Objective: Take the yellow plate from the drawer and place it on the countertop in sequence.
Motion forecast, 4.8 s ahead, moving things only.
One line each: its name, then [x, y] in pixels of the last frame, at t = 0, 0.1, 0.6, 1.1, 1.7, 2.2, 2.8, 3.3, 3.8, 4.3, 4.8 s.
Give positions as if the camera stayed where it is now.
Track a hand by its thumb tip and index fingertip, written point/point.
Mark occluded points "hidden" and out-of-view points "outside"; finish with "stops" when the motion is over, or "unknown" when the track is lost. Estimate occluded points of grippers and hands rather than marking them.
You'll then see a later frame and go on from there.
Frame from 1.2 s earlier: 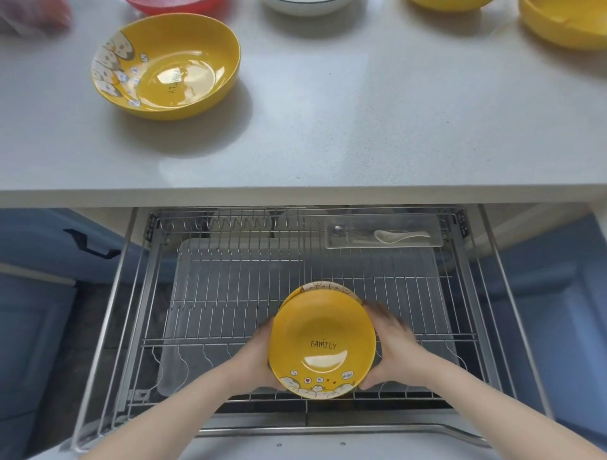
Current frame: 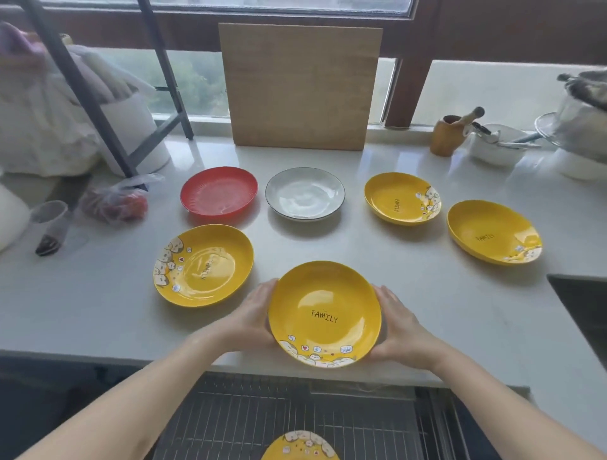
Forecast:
yellow FAMILY plate: [324, 314] [325, 305] [325, 271] [325, 265] stops
yellow FAMILY plate: [300, 449] [300, 449] [300, 449] [300, 449] [300, 449] outside outside [407, 403] [443, 329] [443, 288] [440, 282]
left hand: [295, 344]/[290, 275] [297, 335]/[292, 272] [297, 300]/[289, 251] [294, 308]/[277, 259] outside/[255, 432] outside/[273, 447] outside/[288, 433] [354, 434]/[372, 332] [409, 360]/[413, 295] [408, 311]/[408, 279] [416, 318]/[399, 277]
right hand: [349, 352]/[363, 279] [350, 343]/[363, 272] [352, 306]/[360, 248] [360, 321]/[372, 265] outside/[355, 446] outside/[330, 454] outside/[353, 444] outside/[460, 356] [492, 380]/[484, 300] [476, 337]/[479, 276] [463, 327]/[489, 287]

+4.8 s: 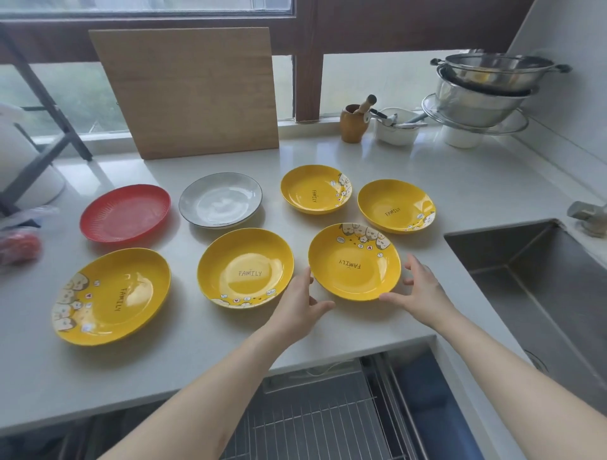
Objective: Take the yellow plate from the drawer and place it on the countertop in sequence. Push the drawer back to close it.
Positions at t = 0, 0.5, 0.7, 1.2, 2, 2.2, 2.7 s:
blue drawer with wire dish rack: [308, 422] [308, 422] [308, 422] [271, 433] [269, 405] [270, 393] [271, 378]
left hand: [333, 300]/[316, 266] outside outside outside outside outside [126, 433]/[46, 459]
right hand: [377, 298]/[394, 257] outside outside outside outside outside [311, 388]/[371, 376]

